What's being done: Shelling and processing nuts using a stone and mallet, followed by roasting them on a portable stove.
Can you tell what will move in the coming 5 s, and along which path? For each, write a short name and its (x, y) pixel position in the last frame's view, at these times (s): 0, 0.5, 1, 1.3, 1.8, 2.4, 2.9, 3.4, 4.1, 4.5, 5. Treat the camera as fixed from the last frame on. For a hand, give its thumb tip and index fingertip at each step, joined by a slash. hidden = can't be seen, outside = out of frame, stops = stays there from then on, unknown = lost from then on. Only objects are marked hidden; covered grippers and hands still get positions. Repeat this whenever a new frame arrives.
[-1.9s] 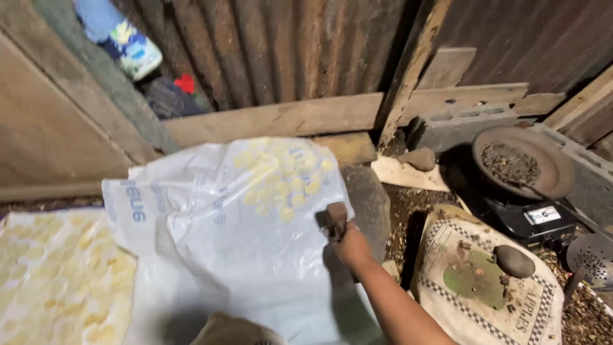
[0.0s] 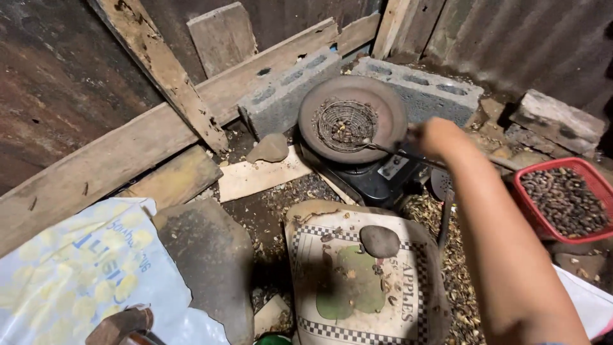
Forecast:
smooth round grey stone: (379, 241) (379, 241) (379, 241) (379, 241) (384, 242) (386, 277) (376, 281) (374, 274) (374, 266) (360, 258) (363, 267)
small handful of nuts: hidden hidden hidden (347, 169) hidden hidden (346, 278) (346, 278) (351, 283) (351, 288) (351, 288)
right hand: (406, 143)/(411, 135) (334, 128)/(344, 117) (340, 135)/(341, 131) (343, 179)/(336, 172) (383, 270)/(382, 247) (386, 294)/(388, 265) (373, 296)/(376, 270) (368, 287)/(373, 264) (372, 283)/(369, 257) (357, 278)/(354, 251) (367, 284)/(359, 260)

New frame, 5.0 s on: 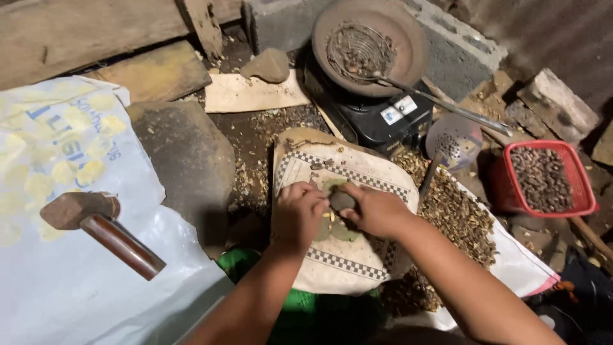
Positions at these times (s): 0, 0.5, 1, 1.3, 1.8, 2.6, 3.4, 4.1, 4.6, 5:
smooth round grey stone: (342, 199) (340, 189) (342, 198) (326, 191) (336, 192) (313, 188) (359, 187) (333, 186) (369, 193) (371, 188)
left hand: (324, 203)/(322, 194) (312, 206)/(314, 193) (323, 203)/(322, 192) (302, 203)/(304, 195) (311, 206)/(299, 184) (313, 207)/(296, 180) (321, 202)/(335, 198) (328, 214)/(314, 179) (294, 211)/(301, 190) (316, 206)/(316, 195)
right hand: (346, 211)/(342, 189) (337, 197)/(347, 175) (340, 209)/(342, 186) (328, 201)/(332, 178) (333, 205)/(346, 183) (316, 198)/(320, 177) (357, 197)/(367, 174) (333, 195)/(338, 173) (372, 212)/(369, 197) (354, 211)/(357, 207)

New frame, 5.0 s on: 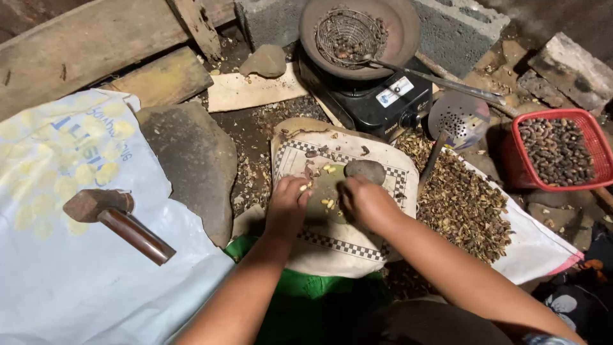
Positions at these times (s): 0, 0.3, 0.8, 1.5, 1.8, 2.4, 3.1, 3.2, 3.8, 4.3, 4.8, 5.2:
short-handled metal mallet: (115, 219) (115, 219) (115, 219) (115, 219) (115, 219) (115, 219) (150, 211) (152, 185) (138, 137) (124, 130) (141, 148) (129, 159)
small handful of nuts: (326, 199) (329, 187) (336, 167) (327, 193) (323, 205) (213, 175) hidden hidden hidden (8, 215) stops
left hand: (308, 193)/(307, 183) (292, 186)/(298, 186) (331, 211)/(335, 200) (305, 194)/(310, 196) (316, 190)/(332, 186) (225, 144)/(238, 150) (116, 182)/(121, 172) (127, 166)/(130, 161) (76, 193)/(74, 185) (120, 183)/(120, 179) (71, 199)/(67, 191) (98, 192)/(97, 177)
right hand: (345, 196)/(349, 193) (328, 165)/(323, 165) (337, 178)/(333, 180) (328, 206)/(328, 201) (347, 179)/(341, 172) (337, 153)/(331, 147) (139, 220)/(158, 200) (145, 199)/(164, 180) (125, 147)/(144, 135) (115, 145)/(141, 137) (135, 164)/(160, 155) (126, 170)/(145, 149)

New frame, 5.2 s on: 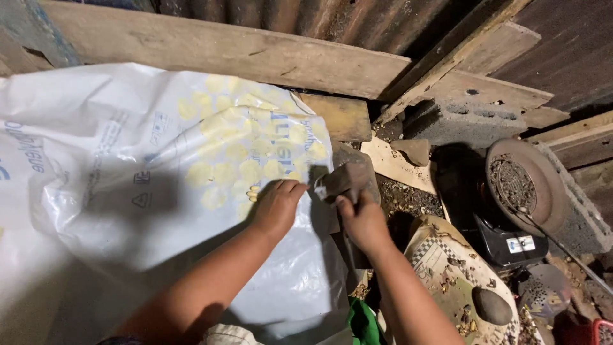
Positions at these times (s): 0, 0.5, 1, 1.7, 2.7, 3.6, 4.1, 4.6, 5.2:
short-handled metal mallet: (351, 193) (328, 201) (346, 185) (321, 194) (318, 207) (280, 227) (281, 220) (275, 207) (280, 238)
small handful of nuts: (253, 194) hidden hidden (240, 196) hidden hidden hidden hidden hidden
left hand: (295, 198)/(304, 186) (264, 194)/(264, 185) (284, 198)/(287, 184) (248, 199)/(246, 191) (237, 214)/(238, 203) (234, 227)/(246, 195) (220, 226)/(213, 202) (219, 224)/(210, 198) (234, 216)/(212, 181)
right hand: (343, 201)/(364, 191) (321, 203)/(338, 197) (334, 198)/(346, 201) (307, 208)/(326, 203) (305, 218)/(324, 214) (280, 239)/(297, 228) (276, 233)/(296, 226) (271, 224)/(290, 219) (273, 252)/(296, 238)

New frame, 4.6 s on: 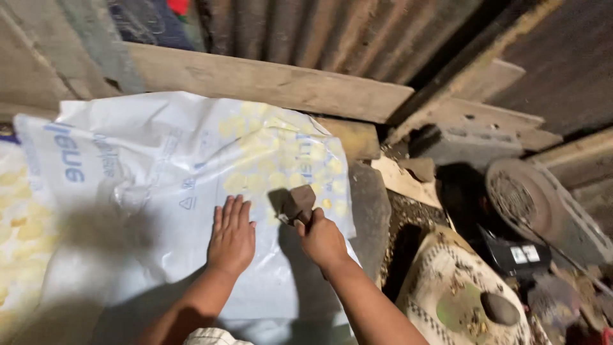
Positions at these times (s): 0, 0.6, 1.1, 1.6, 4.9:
short-handled metal mallet: (302, 209) (305, 236) (311, 235) stops
left hand: (253, 223)/(246, 200) (265, 217)/(247, 186) unknown
right hand: (298, 223)/(314, 220) (300, 248)/(319, 237) outside/(459, 324) outside (565, 283)/(552, 278)

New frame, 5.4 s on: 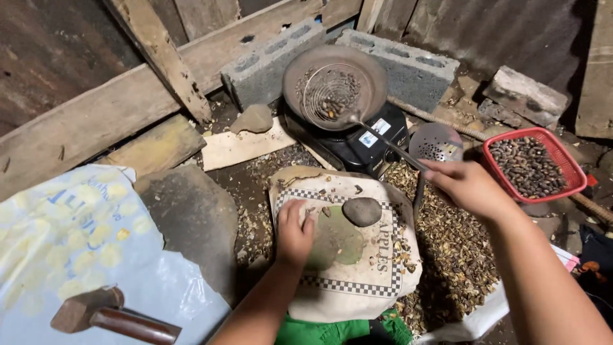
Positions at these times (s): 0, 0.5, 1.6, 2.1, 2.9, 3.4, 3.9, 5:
smooth round grey stone: (362, 211) (362, 211) (362, 211) (362, 211) (362, 211) (362, 211) (362, 211) (367, 225)
long-handled wire strainer: (369, 129) (420, 216) (524, 179) stops
perforated metal skimmer: (434, 149) (434, 149) (449, 125) (361, 61) (322, 90) (356, 62) (339, 81) (343, 85)
left hand: (316, 221)/(313, 209) (338, 235)/(313, 207) (333, 243)/(321, 215) (332, 246)/(319, 216) (332, 245)/(320, 216) (332, 246)/(320, 218) (331, 246)/(318, 217) (343, 237)/(341, 233)
right hand: (428, 178)/(422, 168) (478, 275)/(472, 246) (442, 197)/(453, 190) (400, 122)/(396, 106) (365, 133)/(360, 131) (392, 128)/(392, 111) (390, 138)/(388, 121) (364, 232)/(368, 210)

